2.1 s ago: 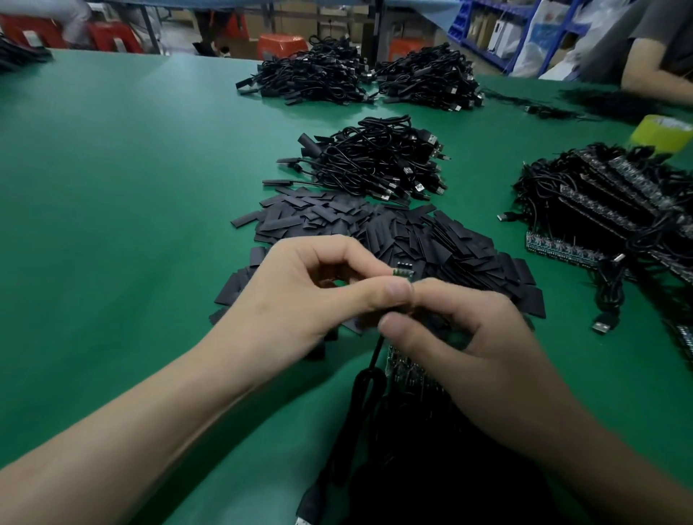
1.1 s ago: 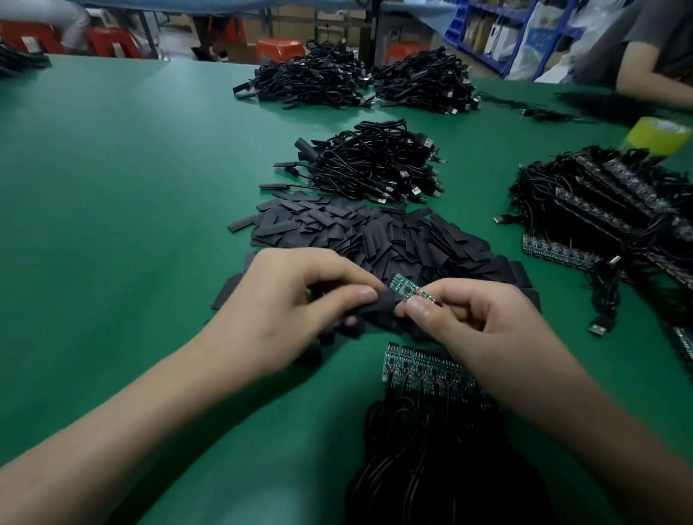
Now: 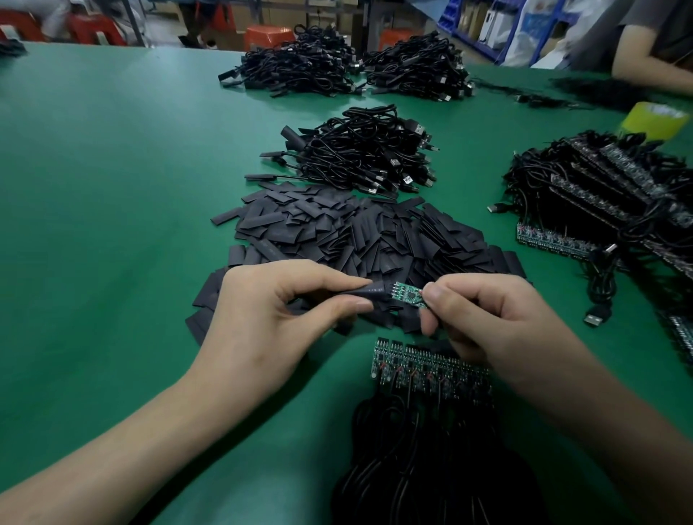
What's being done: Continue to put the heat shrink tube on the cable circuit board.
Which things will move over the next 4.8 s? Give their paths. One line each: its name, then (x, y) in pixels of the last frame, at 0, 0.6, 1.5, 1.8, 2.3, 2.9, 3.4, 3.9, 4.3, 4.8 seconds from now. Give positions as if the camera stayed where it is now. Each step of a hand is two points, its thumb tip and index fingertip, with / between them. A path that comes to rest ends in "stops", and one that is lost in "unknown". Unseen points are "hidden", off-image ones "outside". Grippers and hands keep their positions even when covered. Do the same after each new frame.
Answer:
black USB cable with circuit board: (409, 294) (405, 320) (401, 314) (401, 297) (405, 306) (408, 298) (413, 302) (407, 299) (392, 311) (388, 316)
black heat shrink tube: (370, 291) (368, 319) (368, 313) (363, 296) (371, 304) (373, 297) (374, 295) (375, 273) (372, 277) (364, 285)
left hand: (366, 302)/(369, 283) (375, 330)/(383, 302) (380, 317)/(383, 297) (374, 302)/(376, 282) (380, 309)/(388, 282) (383, 303)/(388, 279) (381, 298)/(384, 278) (376, 281)/(364, 231) (396, 309)/(370, 245) (386, 307)/(348, 266)
right hand: (430, 287)/(424, 337) (411, 305)/(418, 357) (409, 306)/(394, 312) (416, 309)/(416, 311) (415, 313)/(413, 312) (423, 298)/(415, 298) (409, 308)/(409, 292) (406, 302)/(407, 314) (396, 316)/(389, 314) (396, 331)/(381, 313)

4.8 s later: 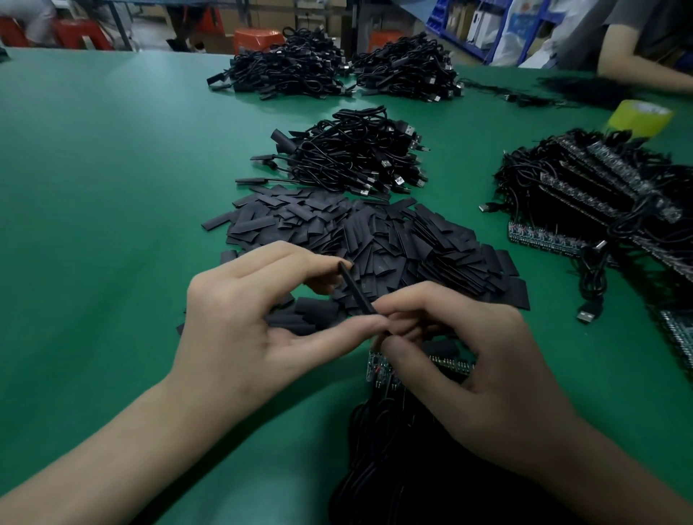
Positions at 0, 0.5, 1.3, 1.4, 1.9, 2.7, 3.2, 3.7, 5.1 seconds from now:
black USB cable with circuit board: (381, 320) (443, 256) (354, 113) hidden hidden hidden hidden hidden hidden
black USB cable with circuit board: hidden hidden hidden hidden (354, 373) (338, 374) (409, 293) (382, 299) (391, 311)
black heat shrink tube: (356, 289) (415, 240) hidden hidden hidden hidden hidden hidden hidden
black heat shrink tube: hidden hidden hidden hidden hidden hidden (271, 353) (285, 342) (355, 305)
circuit board strip with black cables: (406, 373) (406, 373) (418, 365) (416, 360) (413, 323) (421, 343) (400, 363) stops
left hand: (379, 311)/(340, 270) (357, 276)/(336, 231) (394, 355)/(386, 337) (388, 351)/(384, 338) (375, 322)/(374, 313) (372, 307)/(364, 301) (348, 299)/(330, 292) (297, 365)/(293, 340) (359, 317)/(363, 293)
right hand: (389, 335)/(374, 317) (413, 261)/(405, 239) (334, 92)/(328, 80) (332, 120)/(340, 117) (378, 318)/(389, 327) (383, 344)/(389, 351) (416, 253)/(386, 291) (387, 308)/(392, 354) (403, 309)/(407, 342)

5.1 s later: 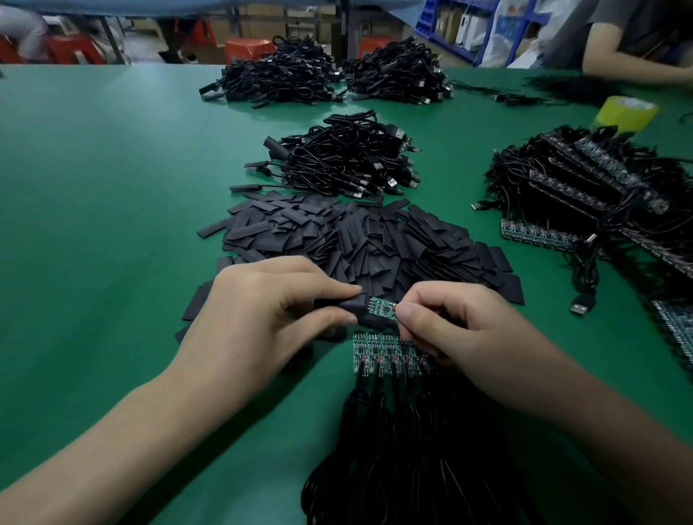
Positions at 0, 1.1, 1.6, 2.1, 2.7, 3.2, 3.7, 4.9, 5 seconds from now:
black USB cable with circuit board: (386, 310) (420, 304) (392, 303) (415, 298) (420, 328) (419, 336) (408, 334) hidden hidden
black heat shrink tube: (349, 304) (356, 306) (360, 307) (363, 297) (362, 281) (358, 285) (352, 277) hidden hidden
circuit board strip with black cables: (395, 356) (395, 356) (395, 356) (395, 356) (395, 356) (395, 356) (395, 356) (391, 341) (389, 335)
left hand: (353, 317)/(357, 293) (369, 318)/(375, 296) (372, 315)/(372, 293) (368, 305)/(369, 277) (383, 318)/(362, 234) unknown
right hand: (396, 307)/(402, 340) (391, 310)/(395, 295) (398, 306)/(401, 309) (400, 308)/(398, 303) (376, 324)/(381, 310) (383, 326)/(377, 309) (373, 338)/(370, 307) (339, 103)/(334, 97) (341, 157)/(338, 165)

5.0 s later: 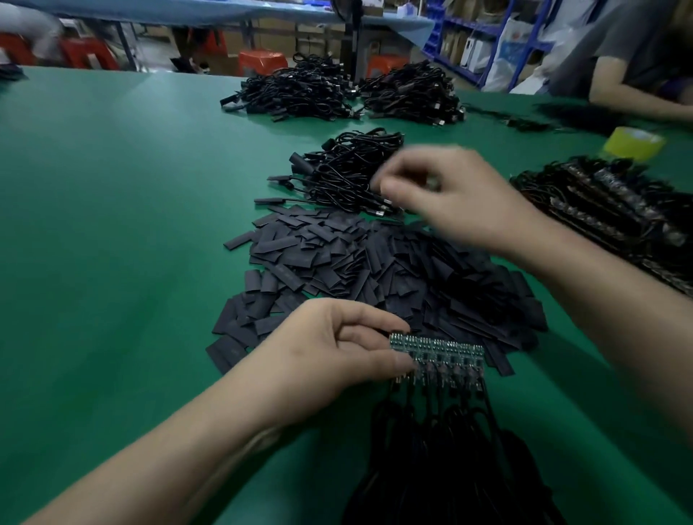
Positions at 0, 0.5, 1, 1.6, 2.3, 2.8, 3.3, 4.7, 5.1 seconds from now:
black USB cable with circuit board: hidden (387, 414) (387, 422) (385, 384) (461, 301) (427, 323) (450, 301) (430, 347) (437, 325)
black heat shrink tube: hidden hidden hidden (329, 370) (324, 351) (410, 356) (412, 317) (412, 349) (414, 325)
circuit board strip with black cables: (437, 362) (447, 347) (450, 359) (440, 380) stops
left hand: (418, 372)/(410, 341) (417, 364)/(419, 335) (415, 375)/(421, 352) (424, 345)/(402, 304) (348, 370)/(341, 338) (413, 363)/(404, 339) (415, 333)/(408, 302) (426, 366)/(422, 337) (420, 334)/(420, 309)
right hand: (381, 180)/(375, 188) (414, 344)/(415, 353) (420, 359)/(420, 368) (407, 349)/(391, 317) (457, 307)/(470, 345) (418, 335)/(415, 353) (463, 292)/(441, 334) (425, 335)/(429, 376) (439, 327)/(445, 330)

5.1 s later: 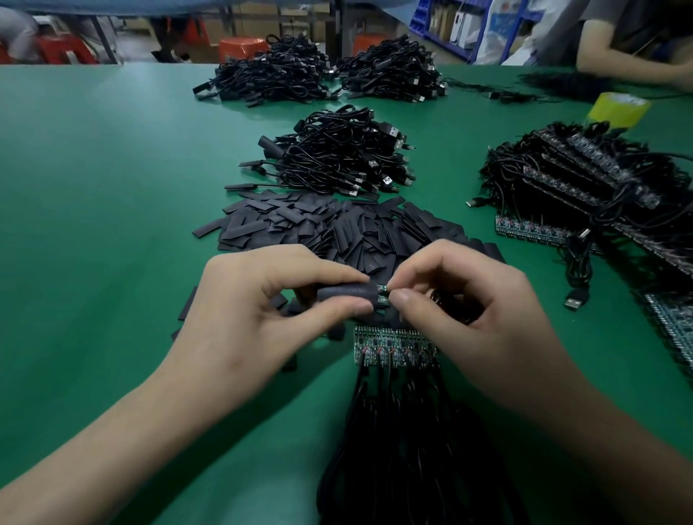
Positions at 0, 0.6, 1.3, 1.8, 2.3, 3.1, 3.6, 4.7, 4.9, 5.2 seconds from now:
black USB cable with circuit board: (388, 296) (431, 307) (412, 315) (405, 318) (414, 304) hidden hidden hidden hidden hidden
black USB cable with circuit board: hidden hidden hidden hidden hidden hidden (350, 376) (345, 376) (344, 377) (316, 390)
black heat shrink tube: (349, 293) (355, 295) (358, 273) (349, 274) (322, 253) hidden hidden hidden hidden hidden
circuit board strip with black cables: (395, 347) (395, 347) (395, 347) (395, 347) (395, 347) (381, 340) (396, 314) (382, 326) (383, 327) (387, 329)
left hand: (367, 305)/(370, 281) (370, 305)/(372, 282) (369, 297)/(347, 222) (364, 297)/(339, 233) (350, 270)/(317, 209) (381, 356)/(366, 320) (373, 333)/(374, 307) (361, 323)/(370, 317) (360, 322)/(371, 315) (335, 285)/(345, 277)
right hand: (391, 298)/(394, 300) (389, 297)/(389, 281) (377, 303)/(382, 304) (362, 323)/(368, 302) (379, 307)/(387, 301) (315, 97)/(325, 100) (373, 317)/(380, 325) (373, 329)/(363, 328) (373, 329)/(358, 328) (364, 335)/(363, 333)

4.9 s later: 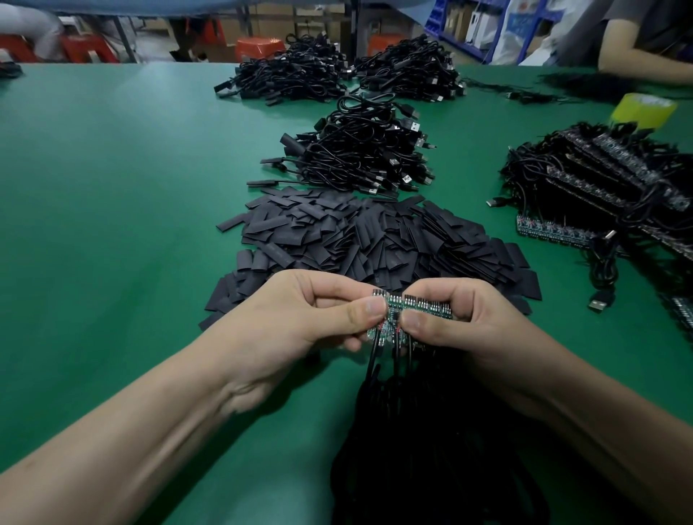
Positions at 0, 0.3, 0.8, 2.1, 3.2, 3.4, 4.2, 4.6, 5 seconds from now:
black USB cable with circuit board: (371, 368) (347, 379) (454, 276) (423, 266) (410, 316) (414, 324) (418, 299) (418, 293) (417, 301)
black heat shrink tube: hidden hidden hidden (381, 291) (374, 312) (386, 324) (385, 299) (388, 275) (390, 264)
circuit board strip with black cables: (413, 319) (416, 322) (404, 340) stops
left hand: (389, 314)/(398, 309) (367, 276)/(374, 270) (339, 301)/(342, 288) (384, 303)/(382, 275) (388, 322)/(391, 297) (405, 336)/(406, 312) (405, 310)/(411, 282) (394, 284)/(392, 247) (401, 283)/(380, 219)
right hand: (400, 322)/(384, 321) (391, 327)/(389, 326) (452, 223)/(434, 265) (428, 271)/(415, 311) (417, 312)/(441, 351) (411, 320)/(432, 364) (423, 302)/(424, 301) (426, 294)/(418, 311) (421, 302)/(409, 309)

